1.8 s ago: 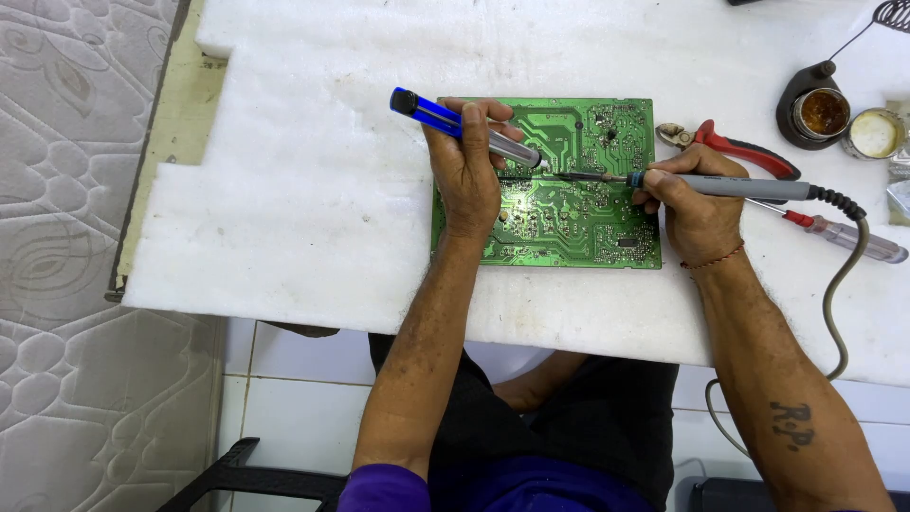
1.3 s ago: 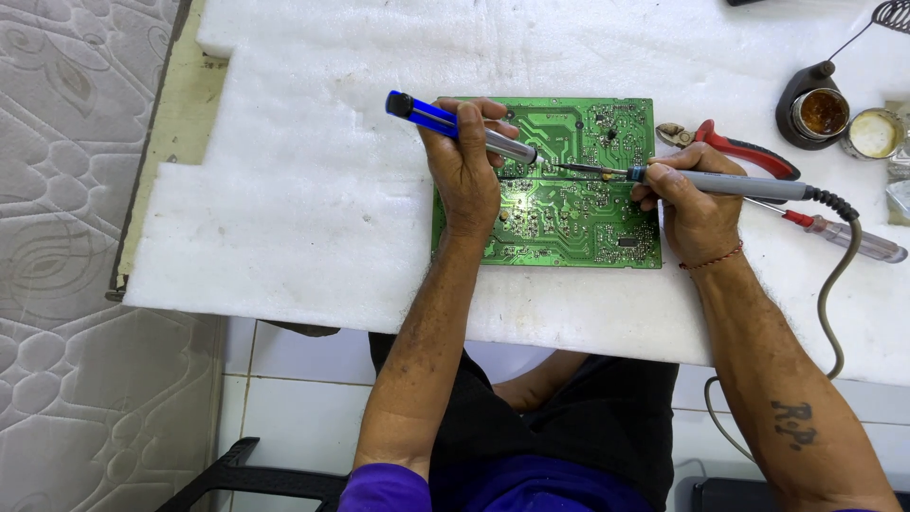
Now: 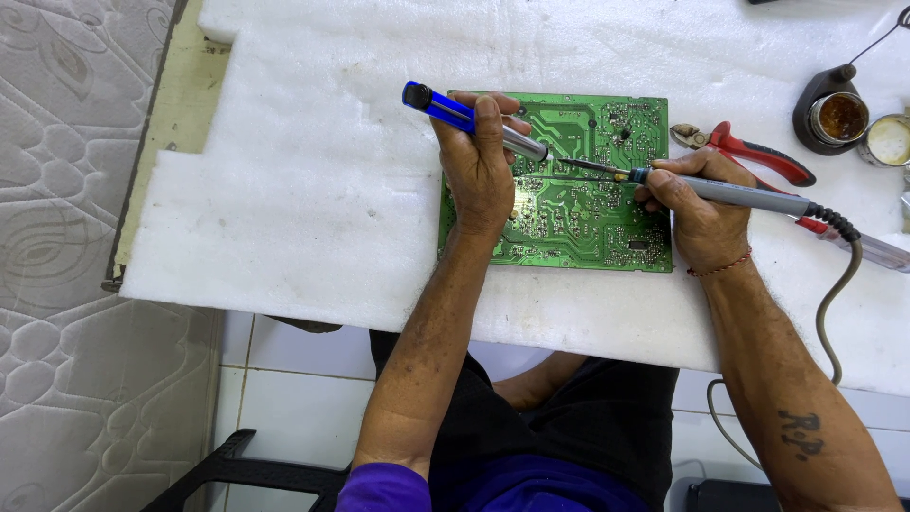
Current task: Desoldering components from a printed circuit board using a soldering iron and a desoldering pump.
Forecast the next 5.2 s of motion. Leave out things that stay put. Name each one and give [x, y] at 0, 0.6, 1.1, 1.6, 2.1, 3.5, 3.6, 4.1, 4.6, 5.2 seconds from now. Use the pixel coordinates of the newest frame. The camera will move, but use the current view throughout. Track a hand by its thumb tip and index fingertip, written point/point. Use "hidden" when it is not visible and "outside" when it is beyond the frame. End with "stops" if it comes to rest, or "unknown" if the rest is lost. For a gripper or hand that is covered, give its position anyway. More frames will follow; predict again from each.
left hand: [484, 103]/[486, 103] [479, 105]/[482, 103] [484, 105]/[486, 103] [488, 105]/[490, 104] [490, 105]/[490, 104] [500, 106]/[499, 105] stops

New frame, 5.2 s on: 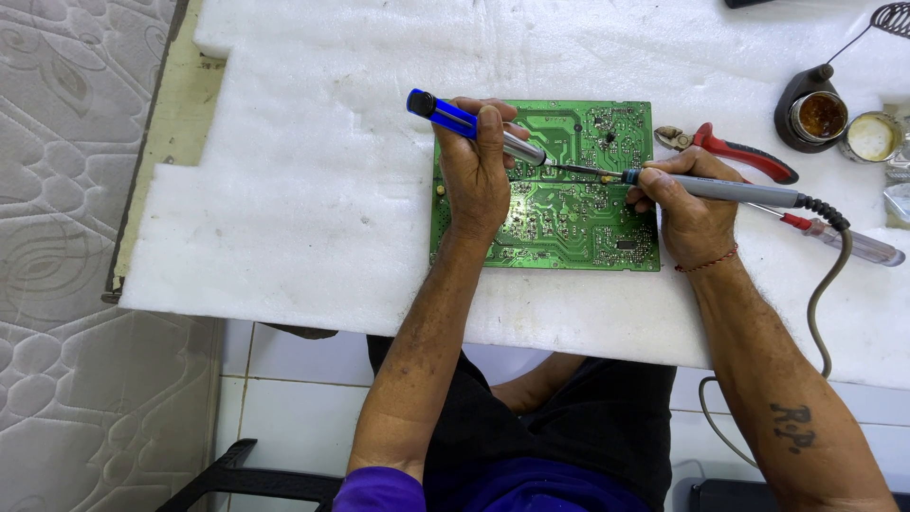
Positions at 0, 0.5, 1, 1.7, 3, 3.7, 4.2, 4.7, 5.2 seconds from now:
blue and silver desoldering pump: [478, 129] [471, 131] [403, 115] [460, 121] [480, 125] stops
left hand: [488, 112]/[487, 112] [474, 111]/[481, 110] [321, 51]/[417, 116] [442, 98]/[457, 89] [491, 109]/[486, 109] stops

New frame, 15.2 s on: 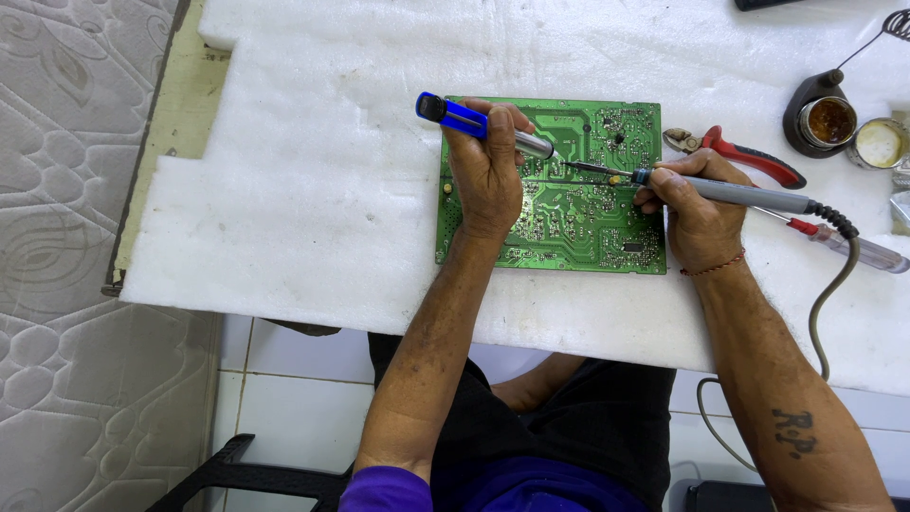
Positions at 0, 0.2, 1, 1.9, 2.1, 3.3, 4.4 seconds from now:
blue and silver desoldering pump: [486, 128] [486, 128] [488, 127] [487, 127] [493, 127] [489, 127] [452, 62]
gray soldering iron: [694, 186] [694, 186] [697, 184] [711, 180] [714, 180] [714, 173] [720, 169]
left hand: [499, 113]/[495, 115] [500, 113]/[496, 113] [500, 113]/[499, 112] [495, 110]/[494, 107] [497, 109]/[496, 105] [488, 104]/[492, 106] [441, 30]/[457, 38]
right hand: [657, 173]/[664, 179] [657, 173]/[662, 176] [663, 170]/[669, 177] [680, 164]/[685, 175] [680, 162]/[689, 175] [691, 149]/[677, 150] [687, 154]/[685, 157]

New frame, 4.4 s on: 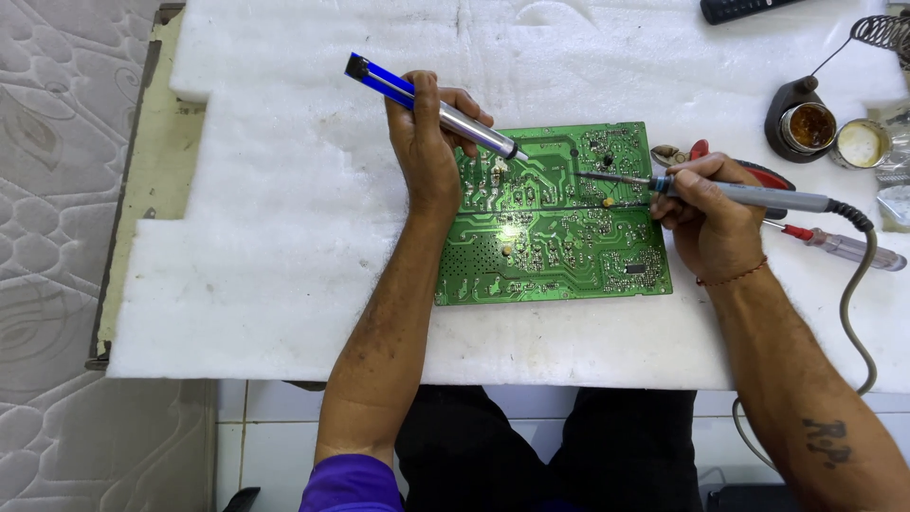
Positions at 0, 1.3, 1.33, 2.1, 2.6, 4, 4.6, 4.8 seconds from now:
blue and silver desoldering pump: [434, 108] [384, 119] [381, 126] [400, 196] [434, 350] [413, 305] [397, 231] [391, 200]
gray soldering iron: [714, 191] [719, 164] [716, 173] [713, 175] [697, 133] [749, 259] [793, 199] [795, 172]
green printed circuit board: [547, 212] [547, 212] [547, 212] [547, 212] [547, 212] [547, 209] [560, 178] [558, 158]
left hand: [420, 80]/[436, 84] [415, 95]/[395, 99] [415, 103]/[393, 106] [431, 177]/[414, 168] [456, 322]/[456, 322] [450, 287]/[444, 256] [453, 234]/[439, 208] [449, 197]/[439, 173]
right hand: [678, 178]/[677, 180] [683, 144]/[688, 148] [686, 152]/[688, 155] [678, 151]/[685, 163] [654, 112]/[650, 92] [731, 250]/[725, 211] [735, 198]/[784, 144] [727, 178]/[786, 110]

